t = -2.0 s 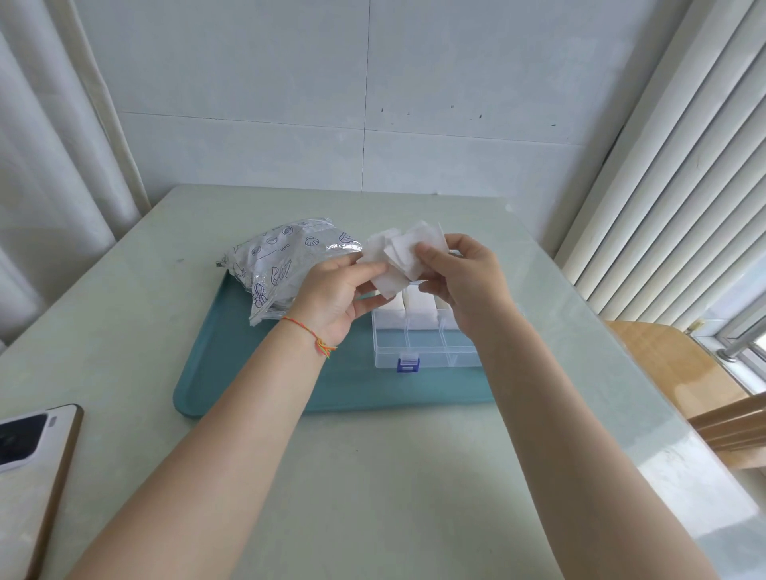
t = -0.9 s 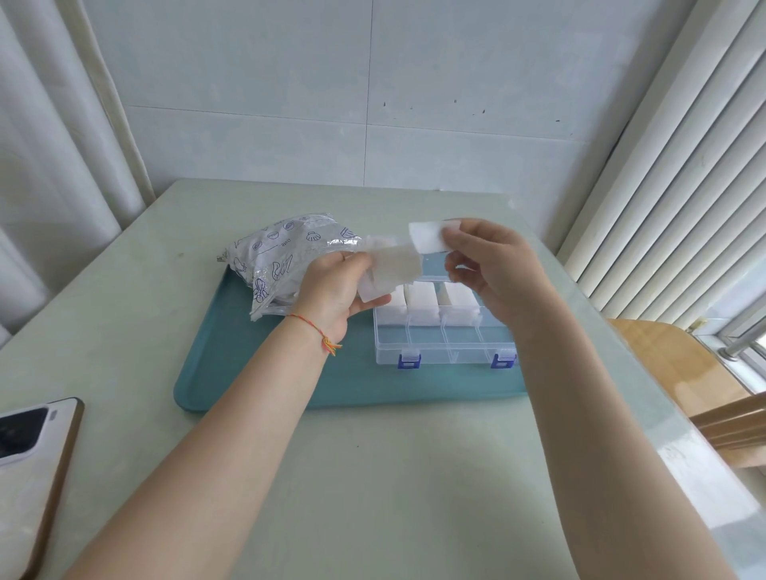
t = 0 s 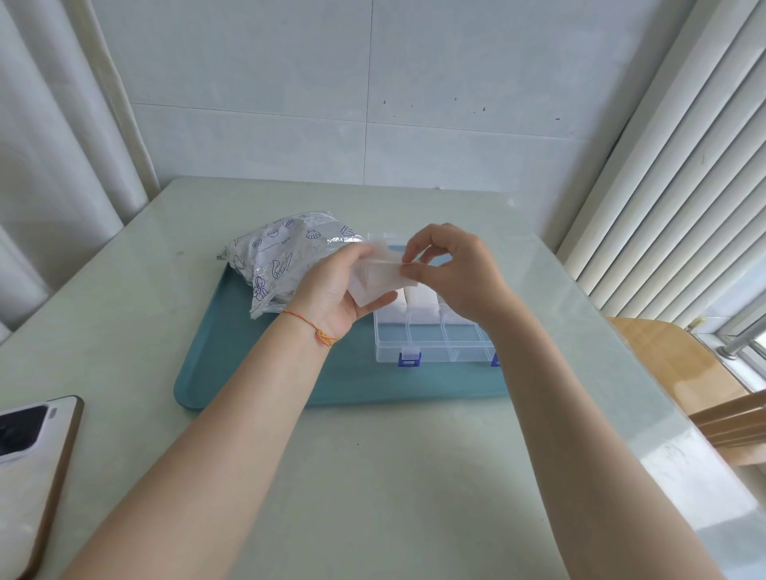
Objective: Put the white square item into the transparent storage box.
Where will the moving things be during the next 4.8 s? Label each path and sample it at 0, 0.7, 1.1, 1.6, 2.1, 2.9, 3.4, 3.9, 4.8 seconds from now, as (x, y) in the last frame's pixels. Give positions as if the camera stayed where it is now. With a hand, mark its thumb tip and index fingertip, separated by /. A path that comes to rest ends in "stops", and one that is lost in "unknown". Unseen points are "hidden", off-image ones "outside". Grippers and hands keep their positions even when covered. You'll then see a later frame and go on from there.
stack of white square pads: (379, 274) (385, 279) (384, 275) (397, 291) (393, 269) (384, 288) (384, 286) (382, 296) (377, 294)
left hand: (377, 248)/(384, 247) (382, 255)/(391, 254) (367, 251)/(381, 252) (393, 238)/(430, 274) (375, 223)/(428, 249) (376, 222)/(413, 260) (397, 234)/(409, 257) (397, 223)/(423, 263) (395, 226)/(410, 268)
right hand: (406, 270)/(409, 262) (407, 276)/(409, 270) (418, 263)/(410, 257) (401, 272)/(401, 258) (398, 246)/(419, 243) (380, 270)/(389, 249) (367, 313)/(377, 253) (367, 327)/(371, 279) (362, 327)/(376, 267)

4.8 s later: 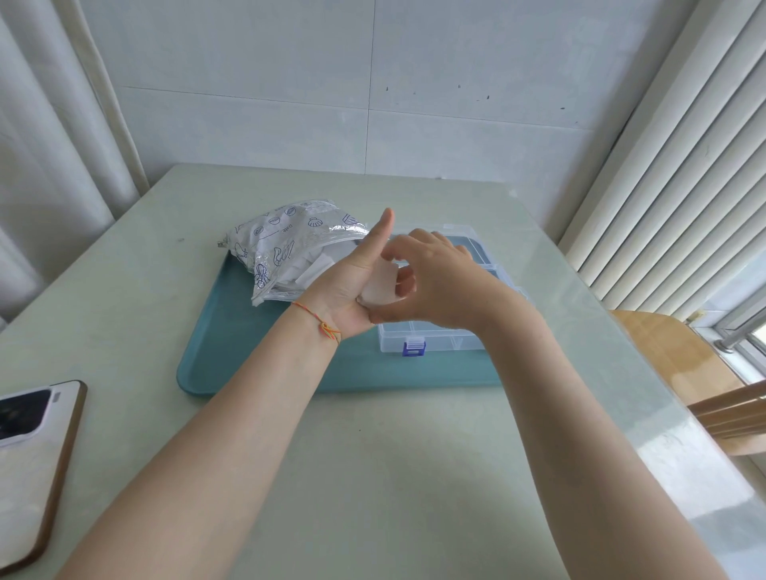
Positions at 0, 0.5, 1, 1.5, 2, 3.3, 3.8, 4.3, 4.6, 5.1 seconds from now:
stack of white square pads: (379, 282) (380, 282) (397, 280) (479, 250) (496, 271) (489, 296) stops
thin stack of white square pads: hidden hidden hidden hidden hidden hidden (322, 275) (315, 268) (345, 267) (403, 244)
left hand: (398, 214)/(413, 256) (391, 216)/(391, 255) (423, 208)/(441, 240) (489, 234)/(475, 239) (470, 274)/(478, 276) (468, 261)/(471, 273) (279, 258)/(286, 261) (284, 255)/(291, 257) (335, 239)/(334, 257) (366, 244)/(369, 251)
right hand: (364, 314)/(379, 255) (364, 316)/(373, 252) (396, 270)/(403, 245) (492, 236)/(491, 239) (507, 263)/(505, 258) (488, 242)/(487, 264) (327, 279)/(353, 288) (329, 275)/(340, 276) (366, 258)/(363, 263) (438, 235)/(439, 239)

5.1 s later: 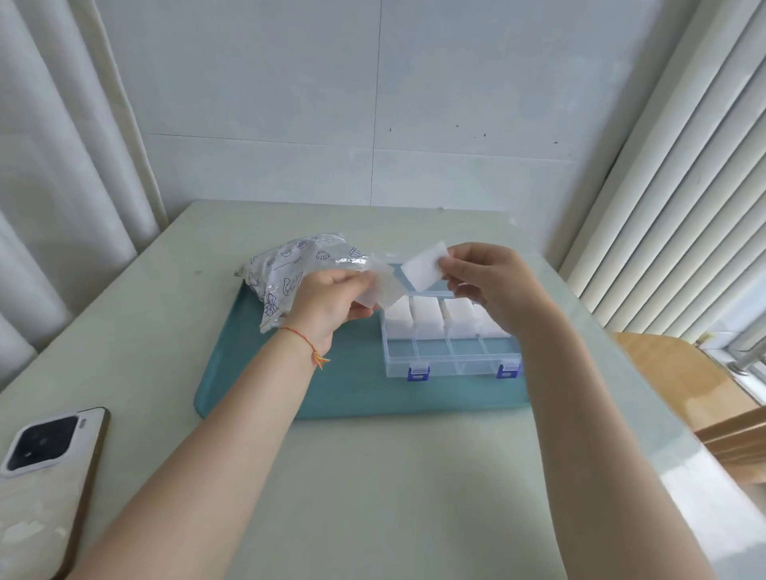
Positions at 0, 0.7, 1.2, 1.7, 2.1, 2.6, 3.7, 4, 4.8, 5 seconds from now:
thin stack of white square pads: (407, 275) (407, 298) (404, 266) (392, 277) (393, 278) (395, 280) (486, 318) (487, 314) (494, 321) (494, 321)
left hand: (373, 275)/(376, 282) (392, 288)/(406, 296) (367, 281)/(370, 279) (376, 284)/(389, 282) (376, 287)/(391, 285) (386, 280)/(391, 287) (470, 304)/(476, 310) (467, 301)/(466, 313) (453, 294)/(461, 299) (366, 277)/(372, 273)
right hand: (439, 266)/(440, 270) (413, 286)/(425, 286) (433, 267)/(431, 267) (403, 282)/(406, 293) (402, 284)/(409, 288) (404, 286)/(416, 285) (500, 301)/(492, 303) (501, 297)/(486, 301) (486, 269)/(483, 284) (424, 274)/(427, 291)

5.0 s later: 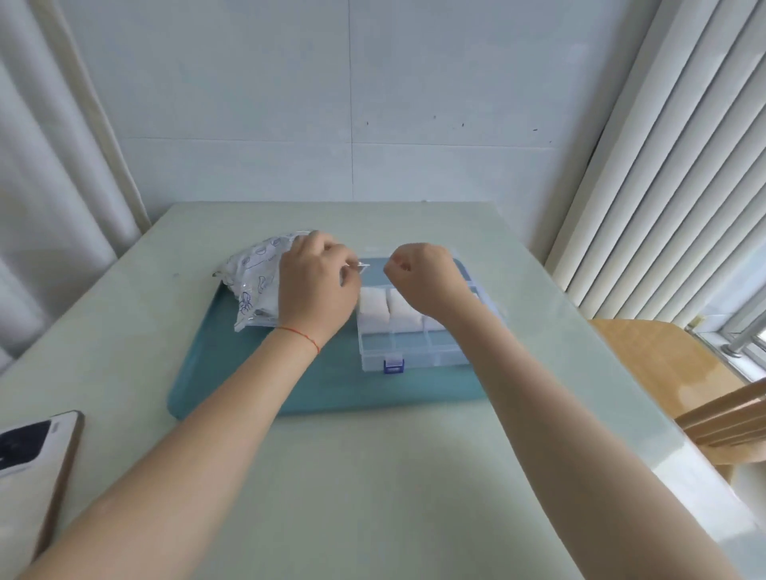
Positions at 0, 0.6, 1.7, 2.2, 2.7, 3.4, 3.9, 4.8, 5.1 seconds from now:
loose bunch of white square pads: hidden (308, 286) (354, 285) (376, 274) (364, 284) (355, 288) (364, 288) (360, 288) (350, 284)
left hand: (335, 271)/(341, 267) (278, 276)/(285, 281) (317, 266)/(321, 285) (363, 263)/(366, 269) (346, 268)/(363, 271) (363, 303)/(360, 286) (369, 301)/(375, 282) (368, 289)/(371, 277) (357, 287)/(357, 280)
right hand: (395, 266)/(399, 282) (313, 288)/(312, 289) (369, 282)/(378, 277) (388, 262)/(405, 272) (400, 266)/(400, 269) (416, 251)/(406, 247) (384, 259)/(388, 256) (376, 255)/(382, 251) (405, 251)/(405, 255)

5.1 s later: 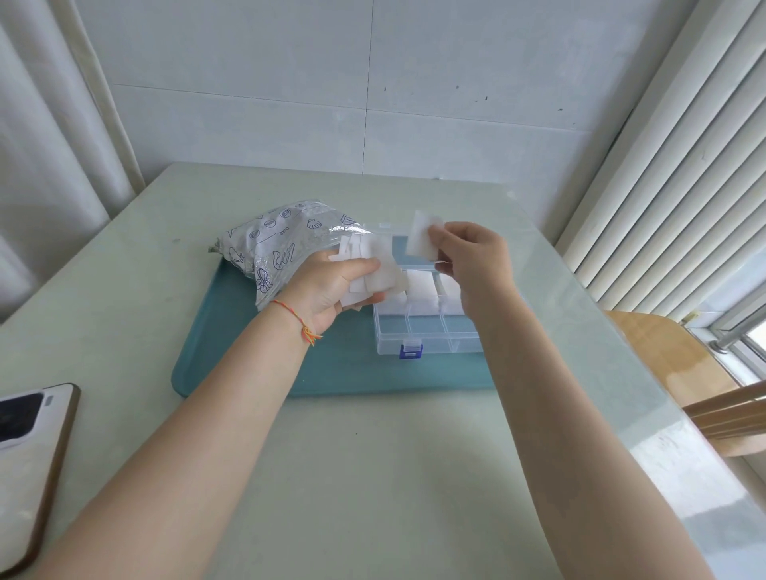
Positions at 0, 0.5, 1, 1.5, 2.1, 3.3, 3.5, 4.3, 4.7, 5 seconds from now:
left hand: (379, 266)/(379, 259) (383, 262)/(381, 255) (377, 249)/(379, 248) (376, 249)/(377, 247) (360, 232)/(373, 242) (351, 235)/(367, 241) (347, 233)/(361, 241) (362, 245)/(386, 249) (378, 255)/(397, 254) (365, 250)/(393, 248)
right hand: (432, 231)/(432, 236) (400, 249)/(409, 257) (400, 252)/(408, 259) (415, 238)/(418, 244) (393, 248)/(397, 257) (400, 253)/(405, 252) (419, 240)/(422, 235) (394, 238)/(400, 251) (397, 243)/(401, 256) (383, 260)/(387, 247)

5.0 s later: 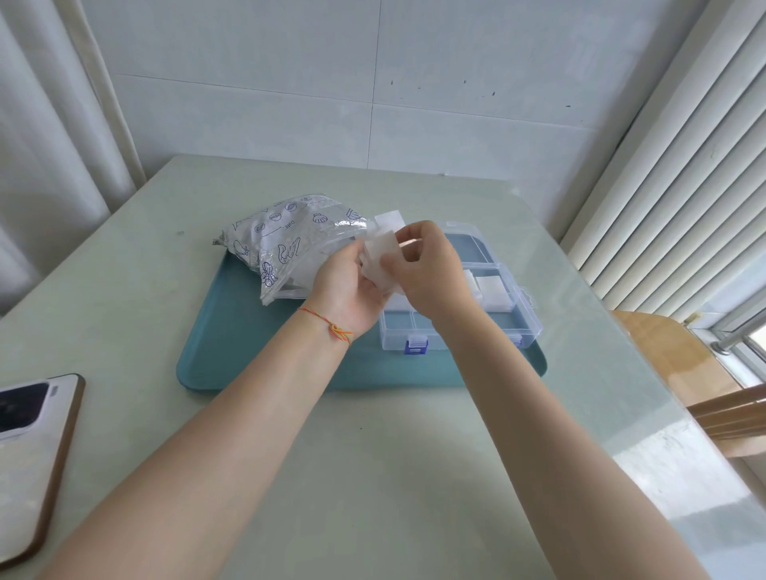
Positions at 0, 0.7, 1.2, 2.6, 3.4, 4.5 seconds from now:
loose bunch of white square pads: (382, 251) (392, 249) (397, 245) (401, 249) (404, 258) (407, 256)
left hand: (371, 245)/(400, 243) (379, 245)/(390, 244) (389, 256)/(394, 249) (382, 244)/(392, 248) (394, 276)/(394, 261) (374, 257)/(380, 258)
right hand: (390, 255)/(394, 242) (416, 233)/(420, 230) (406, 240)/(416, 248) (424, 239)/(420, 239) (416, 244)/(413, 241) (432, 251)/(427, 244)

